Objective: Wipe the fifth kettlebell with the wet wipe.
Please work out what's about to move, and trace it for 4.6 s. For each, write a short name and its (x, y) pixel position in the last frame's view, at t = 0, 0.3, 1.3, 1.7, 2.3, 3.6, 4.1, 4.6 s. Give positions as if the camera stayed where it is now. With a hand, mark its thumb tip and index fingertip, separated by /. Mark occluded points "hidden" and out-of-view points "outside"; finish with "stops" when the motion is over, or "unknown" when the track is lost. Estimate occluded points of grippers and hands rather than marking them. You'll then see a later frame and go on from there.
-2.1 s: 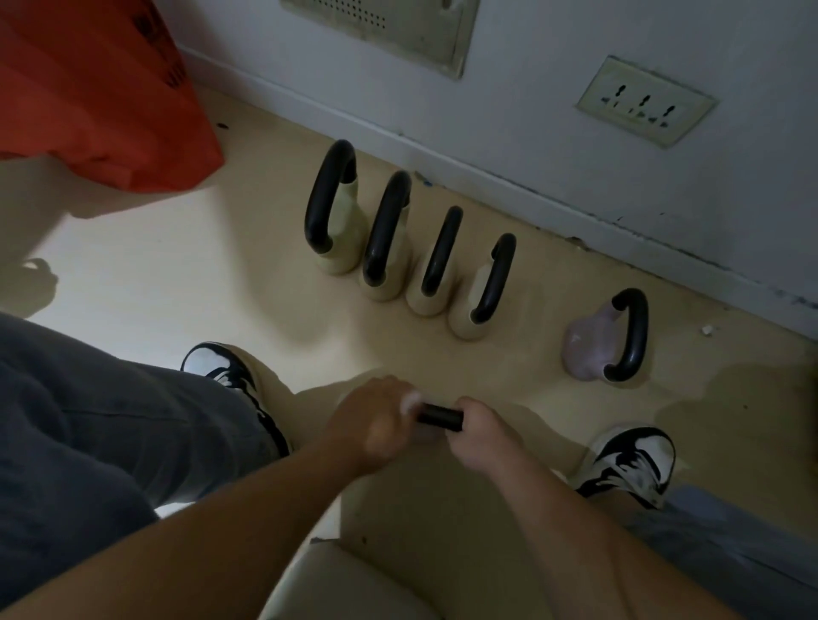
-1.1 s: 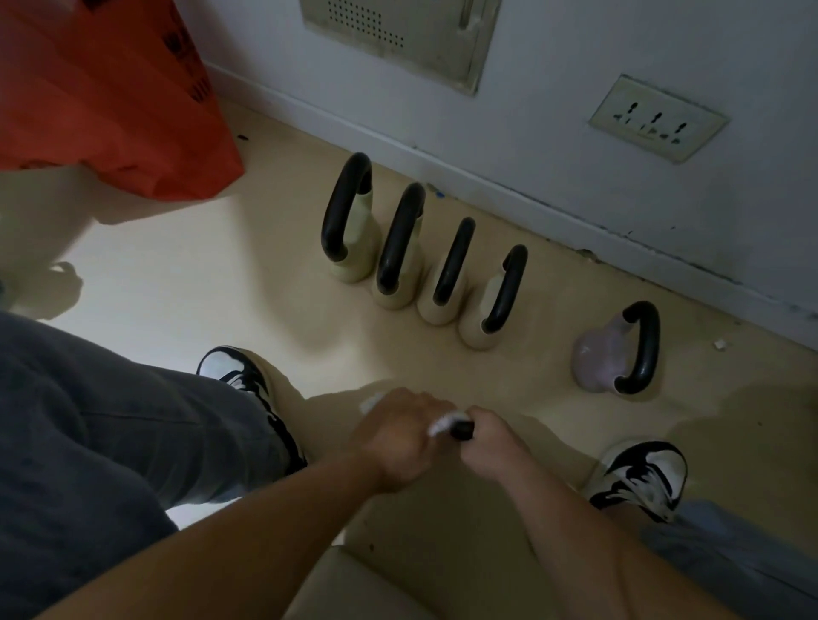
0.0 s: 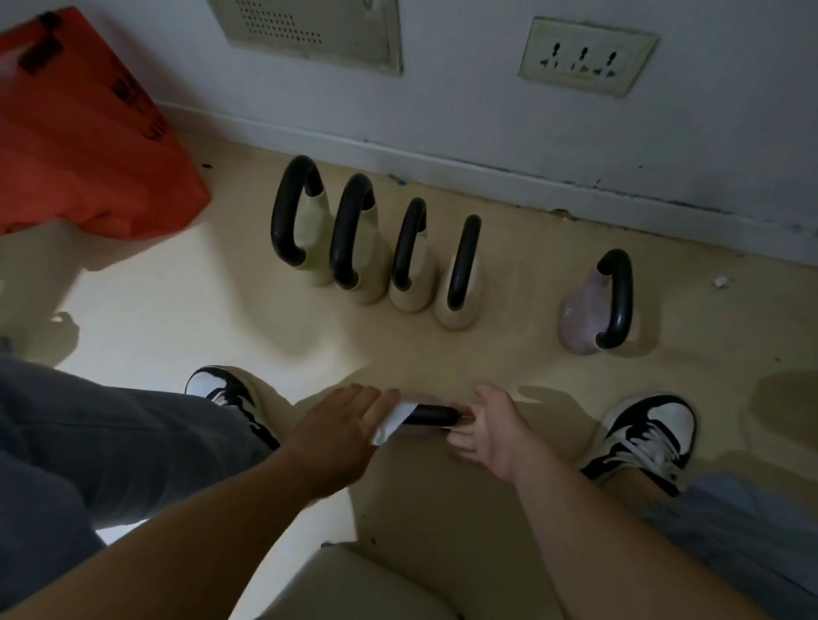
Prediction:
white wet wipe: (392, 421) (416, 402) (335, 428) (303, 438) (365, 364) (377, 369) (392, 418) (380, 363)
purple kettlebell with black handle: (421, 419) (398, 412) (381, 412) (397, 417) (405, 448) (405, 449) (392, 408) (399, 436)
left hand: (384, 431)/(396, 396) (470, 425)/(461, 394) (457, 410)/(463, 392) (287, 423)/(293, 412) (376, 374)/(375, 368) (377, 375)/(396, 382) (389, 404)/(400, 400) (378, 371)/(369, 350)
right hand: (477, 388)/(450, 406) (488, 387)/(449, 417) (494, 380)/(462, 394) (431, 384)/(429, 401) (417, 387)/(415, 432) (381, 375)/(382, 415) (392, 379)/(389, 413) (392, 379)/(393, 427)

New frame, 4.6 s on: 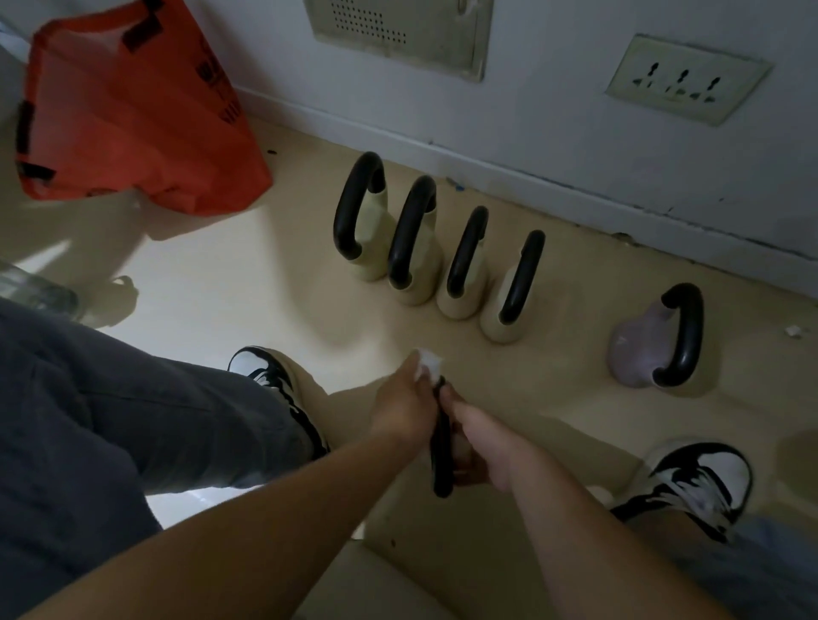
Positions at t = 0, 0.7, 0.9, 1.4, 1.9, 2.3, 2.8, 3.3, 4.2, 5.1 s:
white wet wipe: (428, 367) (414, 361) (414, 353) (418, 368) (454, 369) (423, 341) (421, 387) (419, 370) (409, 344) hidden
purple kettlebell with black handle: (441, 444) (431, 443) (431, 443) (431, 443) (431, 443) (431, 443) (431, 443) (440, 446) (432, 434) (435, 423)
left hand: (426, 375)/(417, 353) (423, 359)/(424, 356) (425, 346)/(433, 334) (431, 367)/(448, 344) (431, 316)/(450, 344) (409, 326)/(419, 330) (433, 370)/(451, 371) (423, 366)/(445, 385) (406, 352)/(401, 364) unknown
right hand: (439, 385)/(431, 433) (434, 363)/(434, 335) (429, 352)/(419, 345) (431, 347)/(433, 349) (434, 325)/(432, 337) (465, 308)/(455, 315) (434, 337)/(430, 352) (446, 374)/(428, 405) (468, 374)/(432, 395) (463, 388)/(434, 420)

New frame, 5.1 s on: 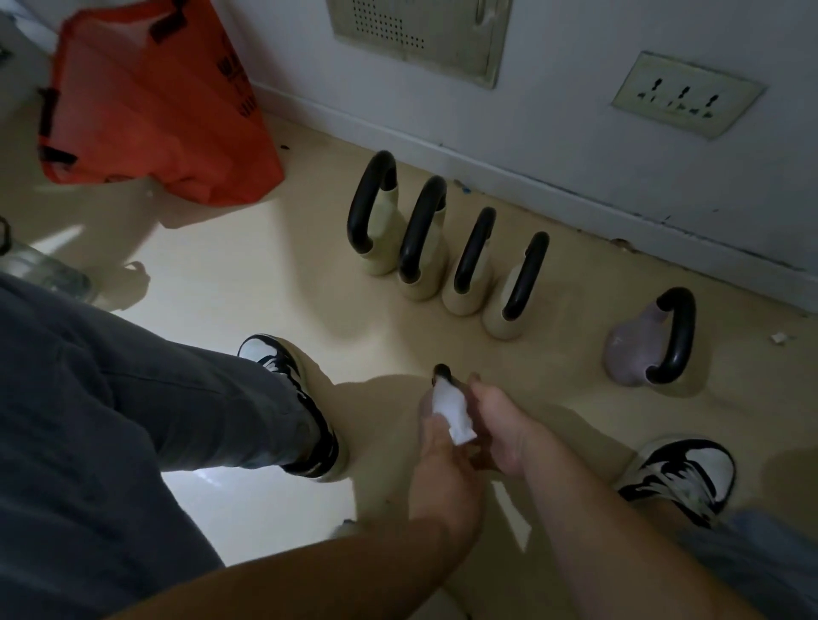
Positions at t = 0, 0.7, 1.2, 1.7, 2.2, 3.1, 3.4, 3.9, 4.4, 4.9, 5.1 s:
white wet wipe: hidden (412, 433) (443, 323) (456, 376) (449, 395) (431, 424) (419, 355) (439, 366) (486, 511) (475, 411) (469, 389)
purple kettlebell with black handle: (440, 409) (437, 424) (441, 435) (436, 388) (426, 403) (437, 416) (442, 425) (454, 410) (436, 433) (435, 465) (435, 465)
right hand: (467, 378)/(438, 408) (441, 401)/(435, 392) (470, 393)/(451, 403) (505, 386)/(468, 410) (489, 388)/(463, 410) (445, 387)/(430, 412) (444, 390)/(443, 400) (467, 389)/(442, 420) (454, 388)/(438, 424) (460, 374)/(447, 403) (489, 368)/(474, 376)

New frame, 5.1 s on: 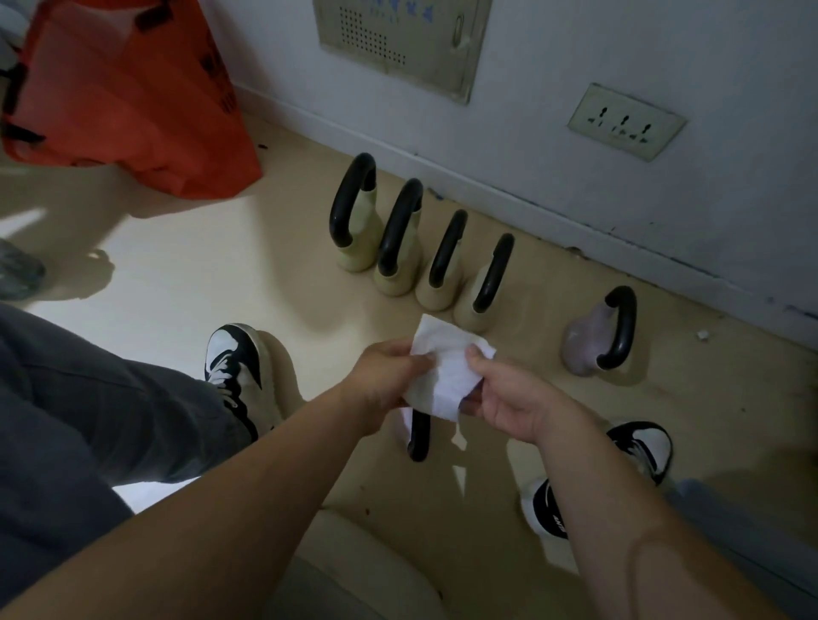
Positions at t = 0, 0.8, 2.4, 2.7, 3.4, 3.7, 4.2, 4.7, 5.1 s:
white wet wipe: (446, 367) (411, 351) (413, 428) (459, 382) (435, 389) (434, 377) (522, 303) (533, 276) (560, 287)
purple kettlebell with black handle: (414, 428) (415, 416) (409, 407) (409, 407) (418, 409) (444, 406) (527, 331) (530, 297) (528, 303)
left hand: (437, 360)/(441, 354) (391, 403)/(410, 410) (367, 418)/(369, 419) (370, 402)/(383, 402) (415, 384)/(418, 405) (440, 382)/(455, 394) (539, 299)/(542, 307) (542, 280)/(563, 272) (577, 264)/(574, 278)
right hand: (464, 349)/(449, 357) (412, 345)/(401, 353) (442, 389)/(445, 388) (480, 361)/(468, 374) (435, 372)/(419, 380) (450, 374)/(431, 371) (548, 304)/(528, 304) (558, 268)/(542, 271) (585, 256)/(563, 269)

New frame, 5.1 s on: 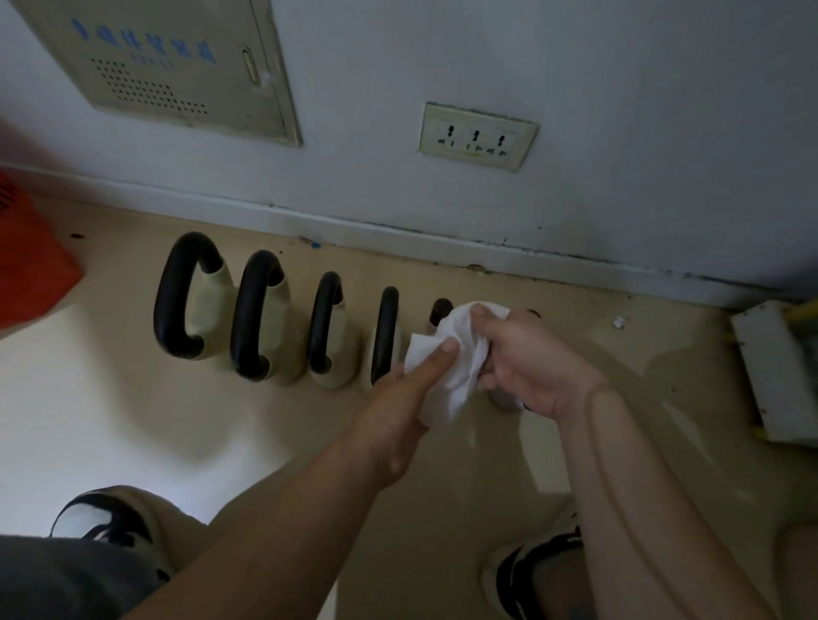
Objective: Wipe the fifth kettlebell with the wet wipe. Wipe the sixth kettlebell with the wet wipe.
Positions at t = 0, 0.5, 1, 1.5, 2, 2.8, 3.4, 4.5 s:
white wet wipe: (451, 360) (414, 464) (379, 485) (250, 529) (236, 467) (357, 533) (312, 504) (298, 502)
purple kettlebell with black handle: (514, 384) (518, 364) (488, 448) (431, 526) (313, 515) (341, 512) (367, 508) (356, 508)
left hand: (457, 343)/(464, 344) (415, 417)/(424, 454) (361, 447)/(382, 468) (262, 493)/(256, 522) (247, 475)/(267, 469) (360, 542)/(362, 529) (313, 506)/(315, 501) (292, 512)/(310, 491)
right hand: (470, 313)/(452, 328) (525, 340)/(531, 364) (479, 444)/(487, 456) (391, 532)/(406, 538) (277, 552)/(309, 544) (371, 529)/(379, 503) (364, 525)/(376, 506) (363, 531)/(376, 508)

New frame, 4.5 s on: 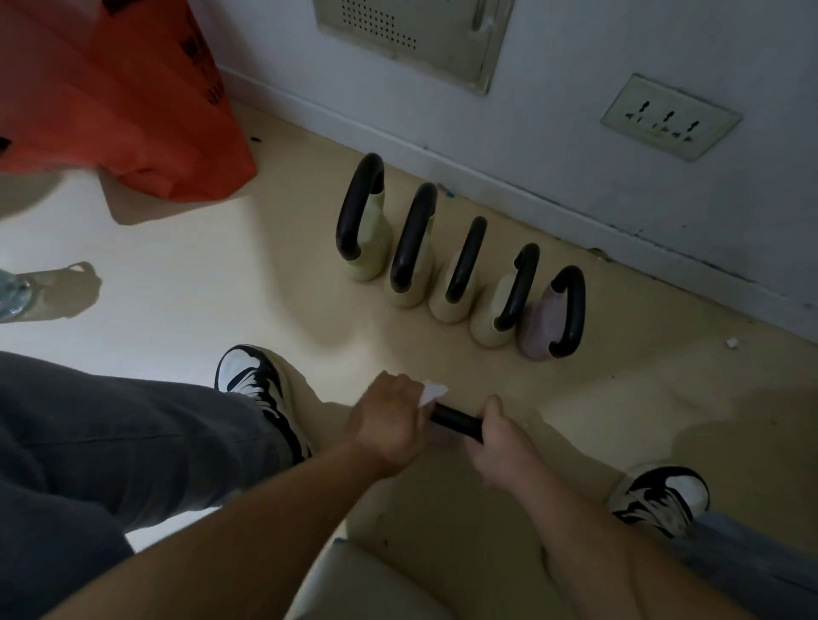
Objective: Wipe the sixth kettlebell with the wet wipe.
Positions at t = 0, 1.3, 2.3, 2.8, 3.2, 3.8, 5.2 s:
white wet wipe: (432, 394) (432, 424) (423, 392) (418, 375) (419, 397) (447, 386) (450, 373)
purple kettlebell with black handle: (449, 426) (425, 413) (408, 410) (444, 427) (454, 429) (450, 417) (465, 414)
left hand: (429, 398)/(440, 390) (494, 432)/(501, 410) (475, 437)/(496, 418) (400, 378)/(411, 385) (441, 415)/(442, 406) (462, 396)/(460, 401) (459, 397)/(467, 375)
right hand: (467, 439)/(482, 424) (519, 402)/(487, 424) (504, 393)/(469, 406) (460, 416)/(463, 440) (466, 429)/(456, 453) (460, 397)/(445, 403) (458, 389)/(436, 415)

